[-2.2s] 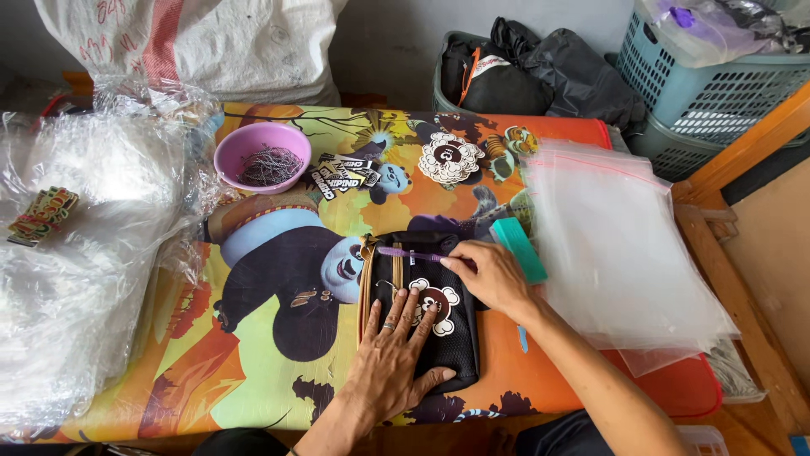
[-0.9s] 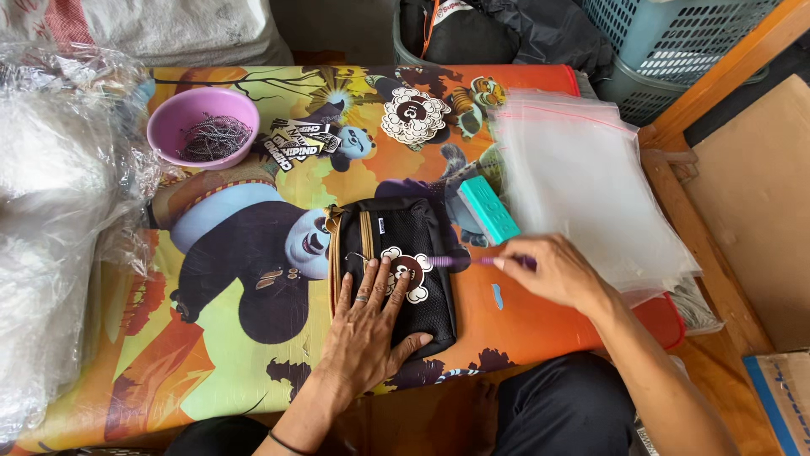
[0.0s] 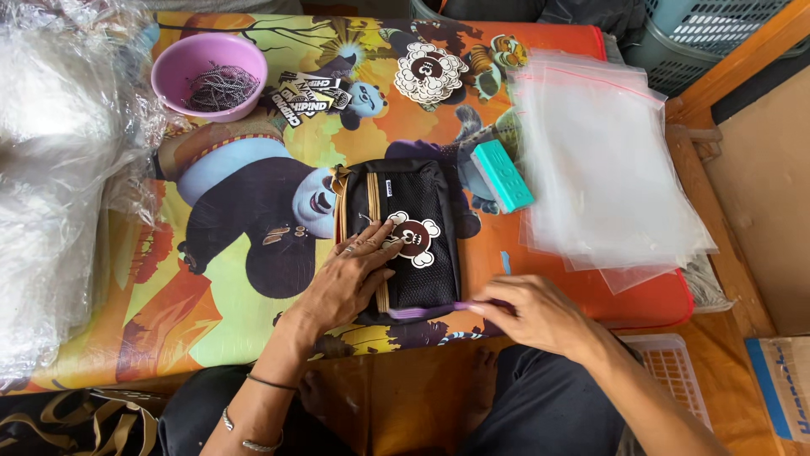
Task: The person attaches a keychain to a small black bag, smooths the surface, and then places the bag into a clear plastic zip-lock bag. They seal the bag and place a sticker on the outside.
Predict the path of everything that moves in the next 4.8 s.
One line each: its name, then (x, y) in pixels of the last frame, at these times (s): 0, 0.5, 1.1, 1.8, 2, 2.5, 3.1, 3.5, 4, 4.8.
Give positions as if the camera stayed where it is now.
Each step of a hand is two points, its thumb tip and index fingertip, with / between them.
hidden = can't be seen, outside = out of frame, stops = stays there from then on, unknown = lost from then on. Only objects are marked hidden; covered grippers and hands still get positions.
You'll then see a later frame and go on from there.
purple toothbrush: (447, 308) (435, 331) (479, 334) (534, 268) (447, 303) (461, 215) (419, 142) (406, 174) (464, 154) (440, 148)
left hand: (392, 272)/(402, 248) (388, 272)/(404, 244) (389, 273)/(403, 243) (394, 272)/(405, 246) (394, 271)/(406, 245) (388, 273)/(404, 241) (391, 272)/(406, 243) (390, 273)/(405, 243) (391, 274)/(406, 242) (406, 315)/(419, 232)
right hand: (469, 305)/(477, 310) (462, 346)/(462, 342) (507, 357)/(507, 351) (560, 272)/(561, 271) (474, 288)/(470, 293) (484, 219)/(487, 218) (437, 145)/(449, 148) (427, 178)/(438, 183) (480, 162)/(485, 159) (431, 187)/(439, 182)

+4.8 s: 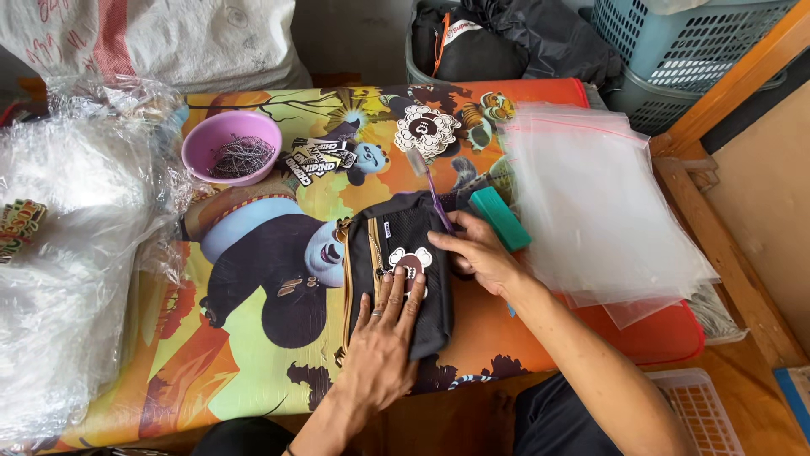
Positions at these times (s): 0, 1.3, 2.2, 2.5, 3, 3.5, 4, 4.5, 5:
small black bag with tan zippers and bear tag: (399, 276) (380, 335) (380, 334) (380, 337) (382, 340) (373, 342) (379, 338) (372, 341) (377, 336)
purple toothbrush: (437, 200) (363, 370) (414, 340) (425, 372) (404, 361) (366, 314) (346, 336) (399, 354) (449, 370)
left hand: (414, 359)/(422, 278) (378, 387)/(369, 365) (311, 373)/(350, 331) (305, 380)/(349, 335) (281, 406)/(352, 331) (363, 397)/(363, 351) (394, 406)/(376, 378) (283, 390)/(346, 329) (321, 369)/(354, 337)
right hand: (430, 236)/(438, 230) (384, 369)/(377, 366) (452, 340)/(438, 347) (459, 371)/(452, 376) (422, 348)/(424, 347) (385, 308)/(389, 307) (359, 326)/(366, 325) (415, 345)/(422, 345) (466, 358)/(472, 359)

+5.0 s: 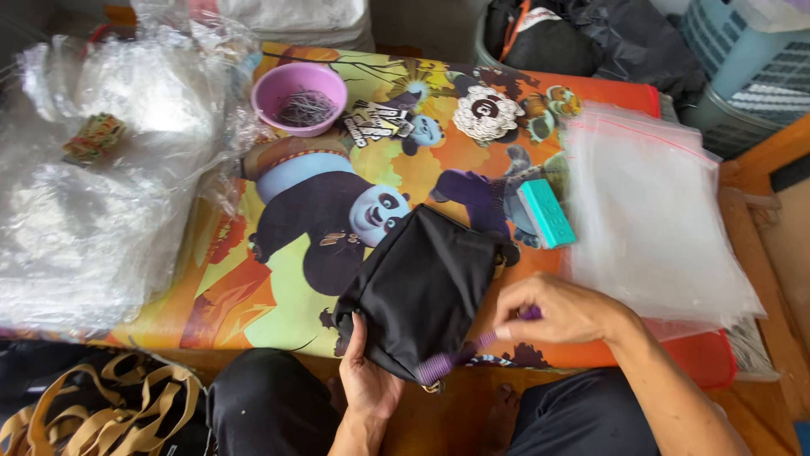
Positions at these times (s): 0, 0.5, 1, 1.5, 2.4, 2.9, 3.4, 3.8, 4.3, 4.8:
small black bag with tan zippers and bear tag: (421, 291) (429, 289) (429, 292) (425, 289) (479, 298) (441, 274) (441, 274) (441, 274) (441, 274) (445, 266)
purple toothbrush: (478, 342) (525, 276) (500, 312) (572, 254) (535, 223) (448, 251) (462, 214) (450, 244) (446, 248) (453, 235)
left hand: (356, 316)/(388, 295) (376, 324)/(391, 301) (374, 324)/(390, 302) (366, 320)/(378, 294) (470, 402)/(480, 305) (473, 398)/(475, 303) (486, 369)/(476, 271) (445, 348)/(451, 311) (445, 329)/(435, 296) (395, 275)/(391, 251)
right hand: (497, 334)/(502, 337) (563, 293)/(549, 288) (524, 317)/(527, 319) (592, 275)/(584, 274) (565, 238)/(564, 236) (467, 250)/(470, 253) (484, 221)/(488, 220) (469, 245)/(472, 250) (468, 253)/(473, 256) (476, 246)/(478, 247)

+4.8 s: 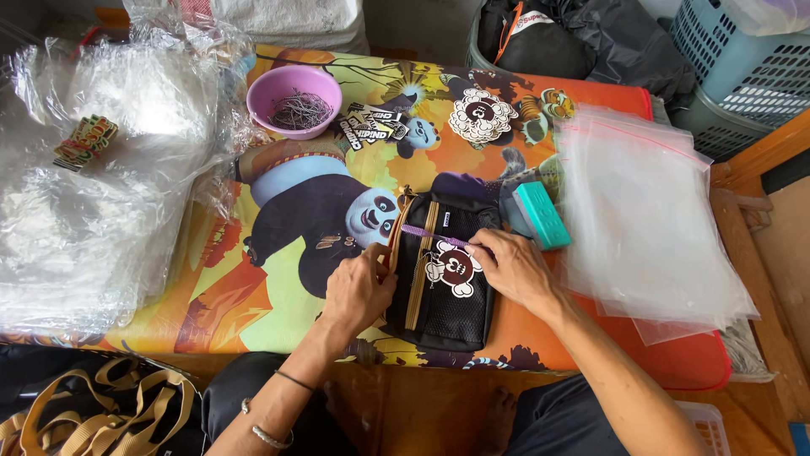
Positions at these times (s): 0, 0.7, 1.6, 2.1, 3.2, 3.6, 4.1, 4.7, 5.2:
purple toothbrush: (449, 239) (448, 308) (460, 343) (473, 264) (514, 204) (512, 234) (526, 229) (511, 329) (481, 331)
left hand: (392, 280)/(387, 256) (390, 278)/(386, 267) (389, 278)/(381, 266) (395, 308)/(387, 286) (426, 329)/(411, 277) (427, 330)/(412, 278) (432, 349)/(412, 278) (427, 354)/(411, 277) (393, 335)/(409, 286)
right hand: (473, 250)/(474, 252) (473, 307)/(472, 315) (484, 337)/(488, 349) (501, 269)/(499, 275) (536, 214)/(543, 219) (537, 243)/(540, 243) (557, 233)/(561, 234) (537, 329)/(538, 336) (502, 320)/(505, 330)

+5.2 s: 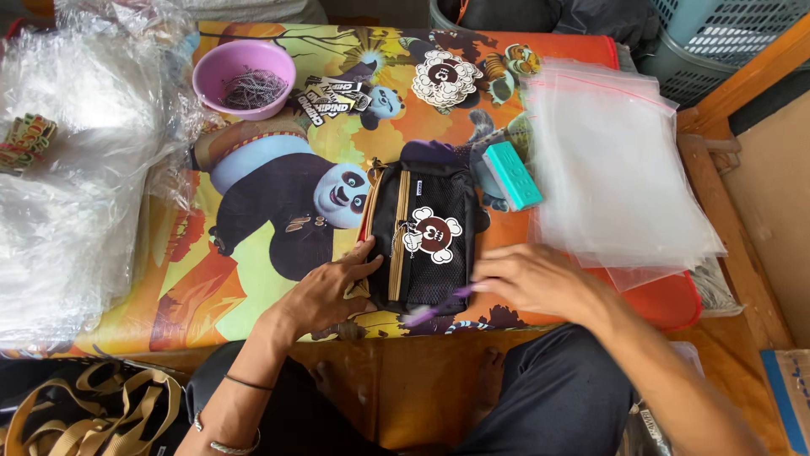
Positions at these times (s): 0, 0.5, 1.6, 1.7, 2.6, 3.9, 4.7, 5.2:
purple toothbrush: (456, 295) (520, 278) (444, 171) (445, 164) (483, 149) (514, 164) (524, 288) (519, 239)
left hand: (370, 308)/(382, 259) (371, 305)/(380, 257) (455, 289)/(442, 227) (456, 287)/(441, 225) (457, 287)/(437, 217) (398, 204)/(382, 171) (454, 281)/(435, 207) (450, 287)/(434, 211)
right hand: (475, 282)/(480, 291) (539, 272)/(537, 271) (453, 183)/(458, 190) (456, 177)/(458, 185) (505, 172)/(507, 172) (530, 182)/(534, 183) (520, 313)/(525, 320) (515, 264)/(525, 273)

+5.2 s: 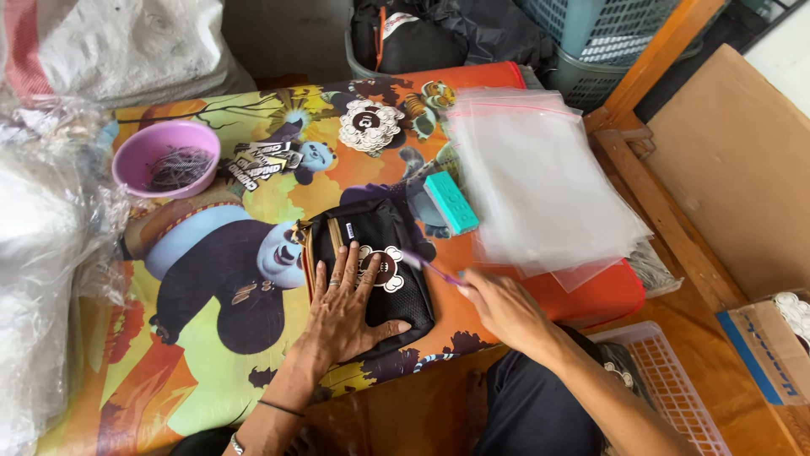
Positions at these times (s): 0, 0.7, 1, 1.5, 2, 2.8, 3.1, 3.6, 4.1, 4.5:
purple toothbrush: (443, 274) (405, 363) (422, 336) (457, 230) (442, 205) stops
teal rectangular scrub brush: (451, 201) (451, 201) (451, 201) (451, 201) (444, 193) (455, 176) stops
left hand: (407, 325)/(377, 253) (377, 299)/(375, 256) (379, 302)/(377, 259) (377, 293)/(372, 250) (370, 291)/(365, 248) (361, 272)/(336, 226) (320, 285)/(301, 257) (314, 278)/(302, 249) (318, 281)/(308, 265) (318, 279)/(309, 262)
right hand: (462, 289)/(473, 295) (432, 350)/(428, 347) (462, 312)/(444, 314) (460, 246)/(460, 240) (443, 210)/(456, 194) (432, 219)/(438, 204) (403, 260)/(401, 236) (408, 255)/(404, 239) (497, 182)/(515, 167) (521, 219)/(525, 228)

